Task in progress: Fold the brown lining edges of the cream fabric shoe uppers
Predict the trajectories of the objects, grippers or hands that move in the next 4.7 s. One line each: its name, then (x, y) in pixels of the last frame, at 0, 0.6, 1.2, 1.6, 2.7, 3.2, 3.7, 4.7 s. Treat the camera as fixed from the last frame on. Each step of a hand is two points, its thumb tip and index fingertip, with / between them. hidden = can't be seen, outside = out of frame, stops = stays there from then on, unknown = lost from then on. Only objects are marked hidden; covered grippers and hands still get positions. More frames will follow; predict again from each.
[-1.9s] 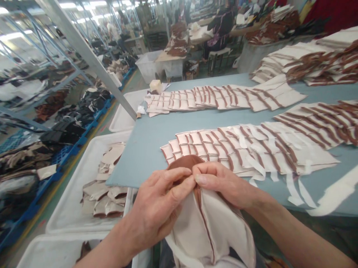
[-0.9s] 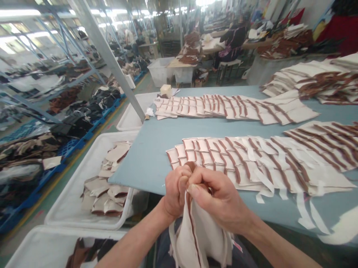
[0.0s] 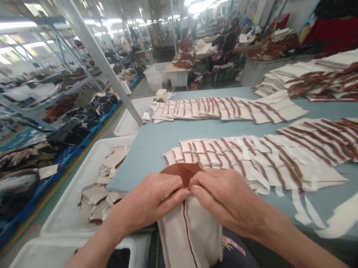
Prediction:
cream shoe upper with brown lining: (190, 223) (203, 212) (214, 208) (210, 212) (206, 212) (210, 211) (213, 219) (208, 221)
left hand: (188, 190)/(175, 204) (205, 238)/(181, 247) (199, 200)/(200, 192) (196, 184)/(197, 194) (201, 183)/(196, 192) (191, 180)/(191, 192) (193, 192)/(201, 191) (196, 193)/(190, 197)
right hand: (195, 187)/(195, 196) (218, 179)/(196, 188) (205, 193)/(219, 198) (204, 184)/(216, 191) (202, 179)/(208, 186) (207, 183)/(209, 186) (204, 193)/(208, 195) (208, 190)/(208, 198)

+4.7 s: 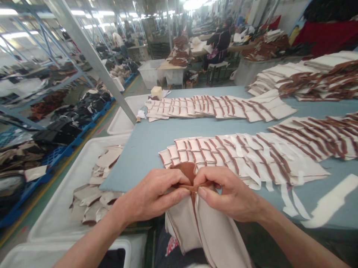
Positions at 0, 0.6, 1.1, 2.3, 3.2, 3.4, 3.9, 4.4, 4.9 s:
cream shoe upper with brown lining: (201, 220) (210, 220) (218, 214) (204, 208) (205, 218) (202, 217) (203, 228) (203, 232) (204, 233)
left hand: (189, 192)/(184, 196) (206, 183)/(187, 197) (192, 191)/(182, 207) (177, 184)/(178, 190) (204, 197)/(195, 210) (197, 195)/(195, 208) (203, 218)/(190, 217) (181, 207)/(187, 217) (188, 203)/(189, 213)
right hand: (201, 189)/(202, 197) (209, 185)/(210, 194) (223, 187)/(232, 185) (210, 177)/(215, 183) (200, 202)/(210, 201) (200, 195)/(206, 201) (197, 203)/(203, 205) (200, 203)/(204, 210) (202, 203)/(209, 209)

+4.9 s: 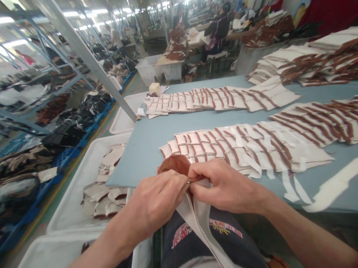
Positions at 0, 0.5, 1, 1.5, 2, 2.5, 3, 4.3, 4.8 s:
cream shoe upper with brown lining: (196, 212) (198, 213) (192, 208) (194, 202) (196, 201) (201, 203) (201, 195) (104, 183) (93, 155)
left hand: (181, 187)/(183, 196) (183, 199)/(191, 189) (175, 190)/(186, 191) (188, 185)/(190, 191) (182, 192)/(175, 197) (197, 207)/(179, 213) (232, 229)/(204, 233) (77, 163)/(80, 166) (74, 135)/(80, 139)
right hand: (195, 187)/(202, 191) (189, 190)/(198, 196) (193, 185)/(196, 197) (196, 177)/(200, 190) (200, 183)/(204, 200) (192, 173)/(198, 188) (209, 160)/(204, 177) unknown

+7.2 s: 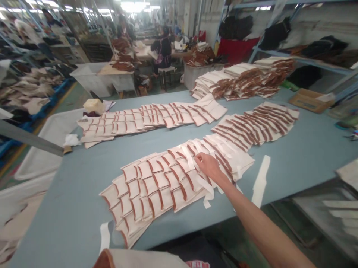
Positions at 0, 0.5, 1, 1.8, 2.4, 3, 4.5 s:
white fabric strip: (191, 151) (182, 150) (156, 165) outside outside outside outside
right hand: (195, 161)/(198, 158) (181, 153)/(184, 150) (158, 162)/(168, 167) outside/(112, 264) outside outside outside

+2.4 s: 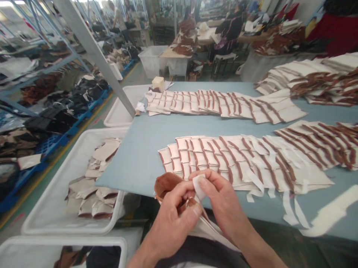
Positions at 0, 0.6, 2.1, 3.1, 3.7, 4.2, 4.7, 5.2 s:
cream shoe upper with brown lining: (199, 217) (194, 207) (180, 191) (174, 192) (179, 198) (191, 214) (193, 227) (198, 236)
white fabric strip: (200, 186) (202, 196) (202, 191) hidden (190, 202) (189, 213) (188, 227) (193, 233)
left hand: (203, 202)/(202, 196) (194, 190)/(191, 204) (186, 175)/(181, 194) (185, 192)/(189, 190) (179, 192)/(181, 193) (182, 192)/(177, 197) (180, 202)/(174, 209) (184, 208)/(179, 215)
right hand: (198, 177)/(193, 181) (200, 184)/(199, 194) (192, 180)/(188, 184) (191, 184)/(189, 185) (180, 188)/(189, 193) (189, 189)/(188, 199) (180, 198)/(176, 201) (187, 203)/(188, 210)

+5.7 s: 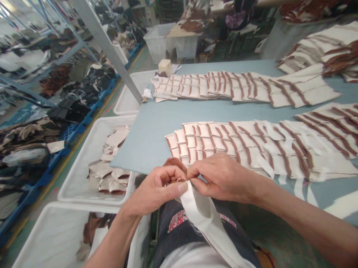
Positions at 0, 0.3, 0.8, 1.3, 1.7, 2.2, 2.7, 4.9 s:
cream shoe upper with brown lining: (204, 214) (204, 224) (201, 226) (205, 233) (205, 239) (207, 236) (211, 239) (85, 118)
white fabric strip: (196, 208) (194, 217) (198, 221) (204, 236) (207, 246) (207, 240) (215, 248) hidden
left hand: (193, 185)/(181, 191) (190, 196)/(178, 197) (185, 192)/(182, 201) (189, 209)/(194, 212) (189, 224)/(200, 214) (193, 203)/(179, 228) (201, 220)/(193, 233) (136, 139)/(134, 138)
right hand: (195, 173)/(191, 181) (200, 184)/(195, 193) (196, 190)/(193, 191) (205, 209)/(208, 212) (205, 227)/(204, 222) (210, 208)/(209, 219) (204, 217)/(225, 228) (199, 183)/(199, 187)

